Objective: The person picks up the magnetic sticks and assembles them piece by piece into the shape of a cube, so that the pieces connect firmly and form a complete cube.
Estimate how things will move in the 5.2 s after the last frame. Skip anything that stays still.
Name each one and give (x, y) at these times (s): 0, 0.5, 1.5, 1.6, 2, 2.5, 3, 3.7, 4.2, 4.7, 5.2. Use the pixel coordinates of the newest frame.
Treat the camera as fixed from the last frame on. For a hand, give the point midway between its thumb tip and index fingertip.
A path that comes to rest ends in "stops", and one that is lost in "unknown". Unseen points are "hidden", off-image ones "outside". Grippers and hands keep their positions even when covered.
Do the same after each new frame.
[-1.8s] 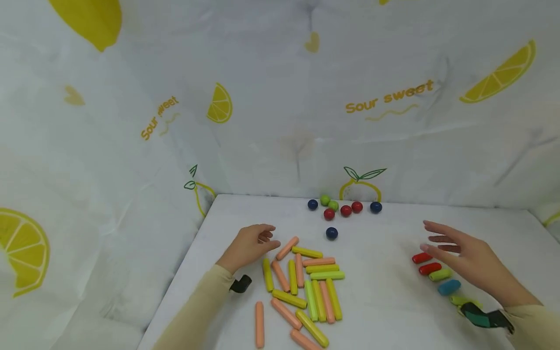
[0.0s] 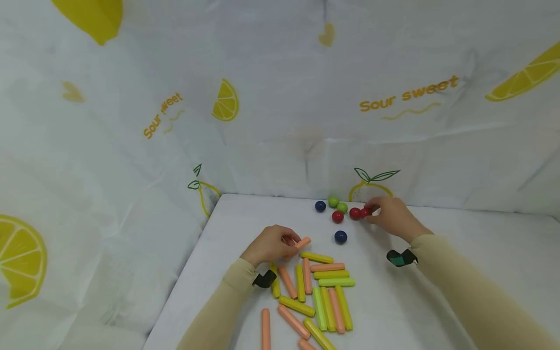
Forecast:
peach magnetic stick: (299, 245) (314, 253) (321, 262) (322, 263) (349, 254) (367, 240) (368, 240) (370, 237) (380, 252) (394, 264) (390, 263)
red magnetic ball: (366, 212) (349, 245) (343, 261) (344, 262) (369, 256) (392, 245) (393, 245) (396, 243) (399, 280) (402, 291) (402, 289)
red magnetic ball: (338, 217) (338, 217) (338, 217) (338, 217) (338, 217) (339, 216) (338, 217) (346, 227) (367, 234) (390, 245) (393, 243)
left hand: (307, 249) (320, 256) (327, 265) (330, 266) (350, 251) (343, 217) (344, 220) (352, 230) (374, 236) (391, 239) (325, 255)
right hand: (371, 217) (356, 250) (345, 263) (344, 263) (357, 257) (380, 247) (382, 246) (383, 245) (391, 265) (403, 275) (399, 270)

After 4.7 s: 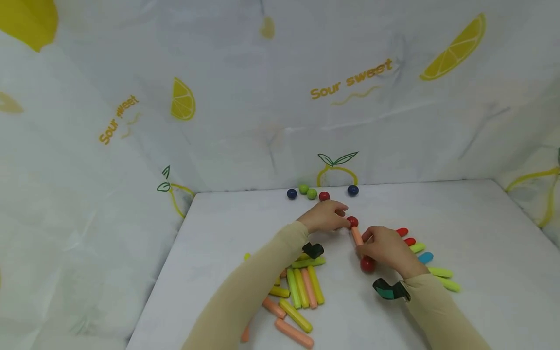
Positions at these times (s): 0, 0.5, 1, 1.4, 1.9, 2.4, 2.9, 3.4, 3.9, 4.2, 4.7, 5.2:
peach magnetic stick: (300, 249) (300, 249) (303, 249) (306, 248) (337, 222) (340, 221) (334, 218) stops
peach magnetic stick: (265, 273) (265, 273) (265, 273) (265, 273) (265, 273) (265, 273) (265, 273) (265, 273) (265, 273) (263, 272) (270, 261) (345, 254)
left hand: (356, 217) (295, 240) (308, 251) (315, 249) (342, 223) (344, 222) (329, 223) (325, 219) (281, 241) (272, 264) (279, 263) (349, 257)

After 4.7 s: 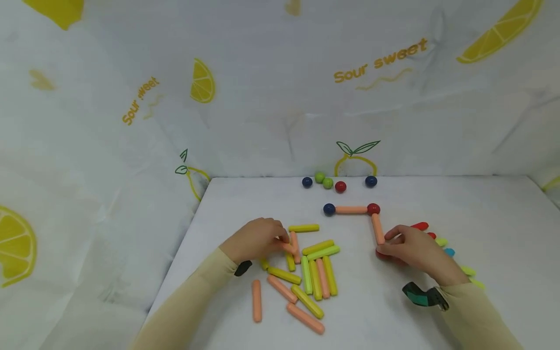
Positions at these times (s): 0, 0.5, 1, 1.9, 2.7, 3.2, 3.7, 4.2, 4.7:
peach magnetic stick: (285, 247) (362, 245) (363, 247) (354, 249) (355, 249) (353, 249) (354, 247) (354, 247) (348, 247)
dark blue magnetic ball: (307, 182) (307, 182) (307, 182) (307, 182) (305, 184) (323, 238) (332, 245) stops
left hand: (294, 250) (365, 247) (369, 248) (323, 252) (312, 187) (331, 239) (341, 249) (302, 234) (300, 247)
right hand: (389, 245) (388, 243) (390, 243) (360, 251) (364, 252) (363, 253) (362, 252) (358, 250) (344, 248)

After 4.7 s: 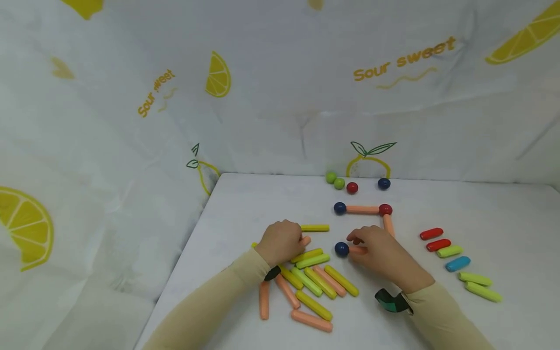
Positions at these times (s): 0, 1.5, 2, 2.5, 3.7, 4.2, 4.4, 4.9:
peach magnetic stick: (303, 243) (342, 228) stops
long lime magnetic stick: (312, 261) (312, 261) (312, 261) (312, 261) (312, 261) (322, 258) (322, 259) (321, 246)
left hand: (310, 247) (346, 227) (340, 220) (284, 260) (301, 271) (323, 263) (324, 264) (327, 252)
right hand: (354, 251) (354, 253) (359, 249) (393, 253) (494, 280) (493, 291) (489, 286) (483, 281)

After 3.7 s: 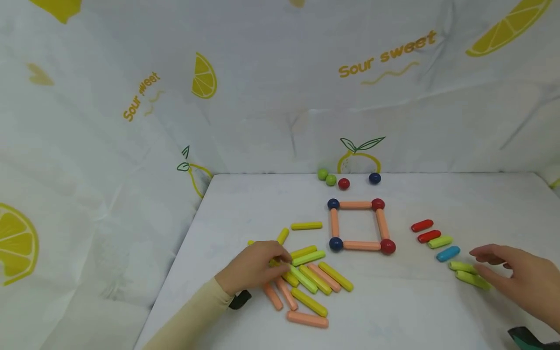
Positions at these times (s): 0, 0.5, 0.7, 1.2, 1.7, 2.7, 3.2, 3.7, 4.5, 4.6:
long lime magnetic stick: (308, 258) (317, 255) (316, 255) (315, 243) (319, 234) (347, 225) (358, 221) (358, 222) (353, 227) (352, 229)
short lime magnetic stick: (463, 267) (463, 267) (462, 266) (462, 263) (377, 225) (362, 210) (370, 205) (368, 212) stops
left hand: (296, 268) (318, 260) (318, 260) (321, 248) (327, 237) (349, 230) (364, 226) (362, 230) (353, 232) (348, 240)
right hand: (483, 267) (483, 277) (478, 273) (473, 269) (385, 231) (368, 209) (379, 200) (381, 204) (389, 209) (390, 214)

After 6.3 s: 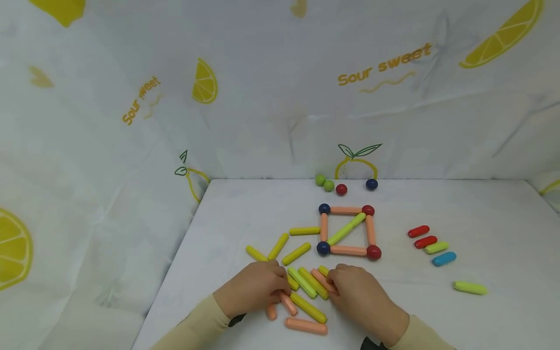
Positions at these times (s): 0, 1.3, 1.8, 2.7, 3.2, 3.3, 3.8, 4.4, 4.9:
peach magnetic stick: (322, 280) (370, 196) stops
peach magnetic stick: (288, 302) (324, 194) stops
peach magnetic stick: (271, 311) (271, 311) (271, 311) (271, 311) (271, 311) (271, 311) (271, 311) (269, 306) (294, 265)
peach magnetic stick: (306, 326) (306, 326) (306, 326) (306, 326) (306, 326) (306, 326) (306, 326) (295, 328) (320, 283)
left hand: (295, 299) (334, 196) (334, 197) (331, 201) (330, 202) (328, 203) (285, 261) (277, 302) (305, 267)
right hand: (336, 295) (376, 201) (376, 203) (372, 203) (373, 203) (373, 202) (355, 229) (310, 341) (325, 289)

